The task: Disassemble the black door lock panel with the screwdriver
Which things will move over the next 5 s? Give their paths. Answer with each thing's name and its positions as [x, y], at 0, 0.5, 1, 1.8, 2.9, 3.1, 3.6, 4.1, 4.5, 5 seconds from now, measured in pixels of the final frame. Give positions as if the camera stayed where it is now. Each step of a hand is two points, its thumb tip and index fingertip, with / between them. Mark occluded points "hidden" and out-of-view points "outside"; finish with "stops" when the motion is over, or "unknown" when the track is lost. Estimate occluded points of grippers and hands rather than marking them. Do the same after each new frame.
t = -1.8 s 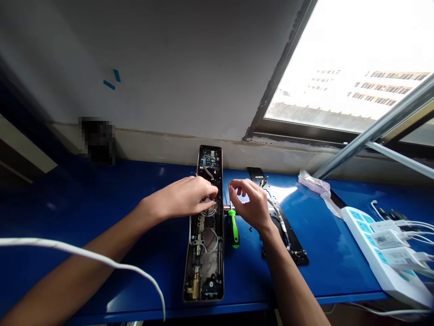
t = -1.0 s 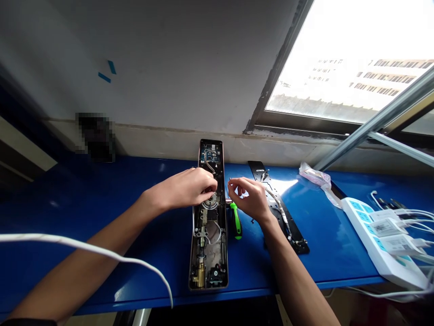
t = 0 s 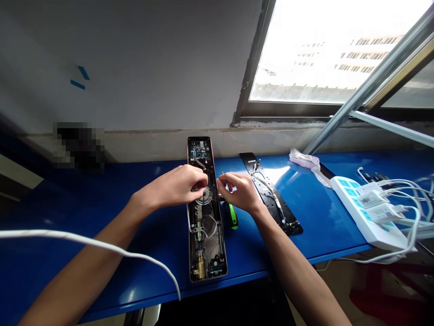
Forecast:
green and black screwdriver: [232, 211] [232, 211] [232, 211] [236, 168] [243, 158] [237, 161] [237, 156] [252, 165] [246, 166] [244, 166]
black door lock panel: [205, 205] [205, 205] [205, 205] [204, 205] [215, 228] stops
left hand: [202, 189]/[201, 195] [205, 188]/[205, 193] [204, 187]/[202, 191] [190, 172]/[203, 155] [200, 195]/[213, 176] [200, 195]/[213, 174] [215, 178]/[219, 155] [240, 198]/[240, 193] [234, 194]/[233, 191] [233, 195]/[233, 193]
right hand: [219, 181]/[220, 187] [219, 182]/[219, 188] [226, 181]/[229, 186] [237, 168]/[242, 165] [242, 159]/[241, 151] [238, 163]/[238, 156] [239, 158]/[238, 152] [248, 163]/[245, 157] [244, 165]/[241, 159] [242, 164]/[239, 157]

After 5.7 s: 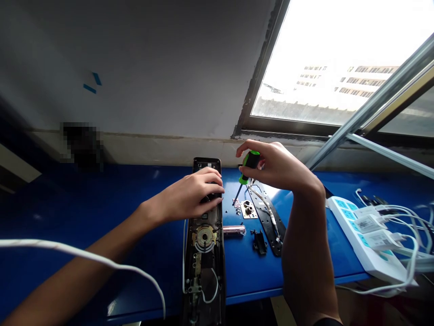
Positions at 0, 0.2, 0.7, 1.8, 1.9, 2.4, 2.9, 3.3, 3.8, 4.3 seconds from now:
green and black screwdriver: [246, 173] [252, 165] [262, 141] [231, 129] [233, 126] [236, 124] [236, 120] [214, 125] [200, 129] [198, 129]
left hand: [222, 201]/[228, 197] [220, 204]/[226, 192] [217, 190]/[223, 183] [208, 193]/[200, 195] [208, 189]/[200, 192] [208, 172]/[207, 171] [202, 166]/[202, 160] [196, 174]/[199, 163] stops
right hand: [245, 170]/[239, 161] [250, 160]/[243, 144] [260, 134]/[271, 108] [230, 141]/[242, 92] [234, 139]/[248, 86] [232, 138]/[252, 89] [231, 137]/[256, 90] [213, 145]/[223, 91] [203, 148]/[201, 99] [203, 149]/[199, 99]

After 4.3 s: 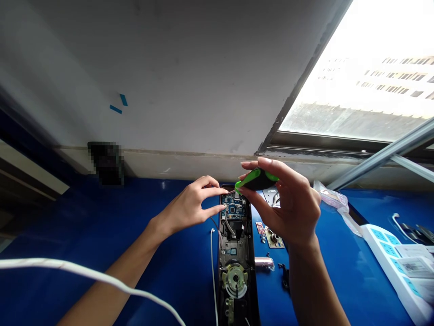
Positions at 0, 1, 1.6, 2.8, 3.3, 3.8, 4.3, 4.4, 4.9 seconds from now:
green and black screwdriver: [250, 182] [252, 180] [244, 181] [250, 188] [252, 186] [257, 182] [249, 191] [255, 191] [283, 217]
left hand: [224, 207]/[229, 194] [227, 207]/[232, 185] [226, 207]/[230, 185] [227, 207]/[230, 187] [227, 206]/[230, 186] [229, 207]/[231, 186] [230, 207]/[230, 187] [229, 207]/[230, 188] [254, 225]/[263, 221]
right hand: [246, 195]/[265, 162] [252, 181]/[261, 157] [256, 182]/[254, 159] [249, 190]/[259, 171] [246, 191]/[257, 167] [255, 188]/[263, 160] [245, 196]/[244, 176] [252, 195]/[259, 172] [277, 223]/[278, 205]

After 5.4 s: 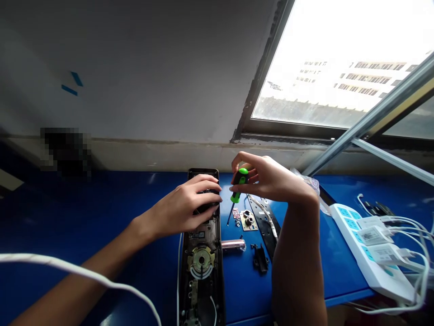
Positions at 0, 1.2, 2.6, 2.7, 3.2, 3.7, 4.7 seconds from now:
green and black screwdriver: [237, 191] [255, 156] [229, 163] [227, 167] [230, 165] [232, 167] [239, 161]
left hand: [217, 206]/[225, 203] [216, 206]/[216, 205] [214, 212]/[209, 212] [214, 212]/[210, 212] [216, 215]/[209, 213] [216, 215]/[212, 212] [209, 211]/[216, 184]
right hand: [232, 190]/[235, 175] [259, 137]/[272, 120] [228, 155]/[231, 114] [226, 158]/[229, 113] [229, 156]/[238, 114] [232, 152]/[244, 119] [234, 169]/[251, 131]

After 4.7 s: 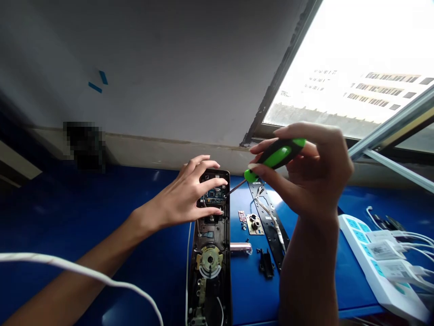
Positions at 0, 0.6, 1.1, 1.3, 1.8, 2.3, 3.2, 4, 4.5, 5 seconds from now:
green and black screwdriver: [264, 164] [251, 168] [247, 169] [248, 170] [256, 173] [252, 167] [249, 171] [251, 172] [244, 171] [245, 173]
right hand: [256, 172]/[282, 136] [244, 175]/[252, 146] [243, 174]/[245, 139] [261, 170]/[254, 136] [261, 174]/[267, 146] [267, 163]/[261, 133] [255, 168]/[259, 141] [252, 170]/[256, 146] [255, 167]/[245, 140] [256, 175]/[251, 150]

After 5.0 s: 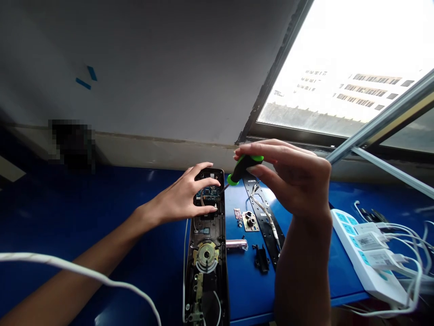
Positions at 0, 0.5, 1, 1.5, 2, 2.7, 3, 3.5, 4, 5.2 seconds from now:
green and black screwdriver: [239, 170] [247, 165] [268, 179] [253, 192] [251, 193] [248, 193] [248, 193] [256, 186] [265, 155] [267, 146]
left hand: [215, 211]/[221, 187] [216, 212]/[223, 187] [221, 212]/[230, 188] [236, 226]/[238, 218] [237, 227]/[238, 219] [237, 227]/[238, 220] [237, 226]/[239, 220] [230, 215]/[236, 208] [218, 201]/[223, 191] [215, 194]/[218, 192]
right hand: [250, 172]/[244, 148] [245, 177]/[245, 141] [260, 180]/[263, 153] [249, 195]/[249, 184] [247, 195]/[247, 184] [244, 193]/[245, 182] [246, 192]/[245, 181] [251, 181]/[250, 166] [272, 137]/[280, 120] [262, 141]/[286, 115]

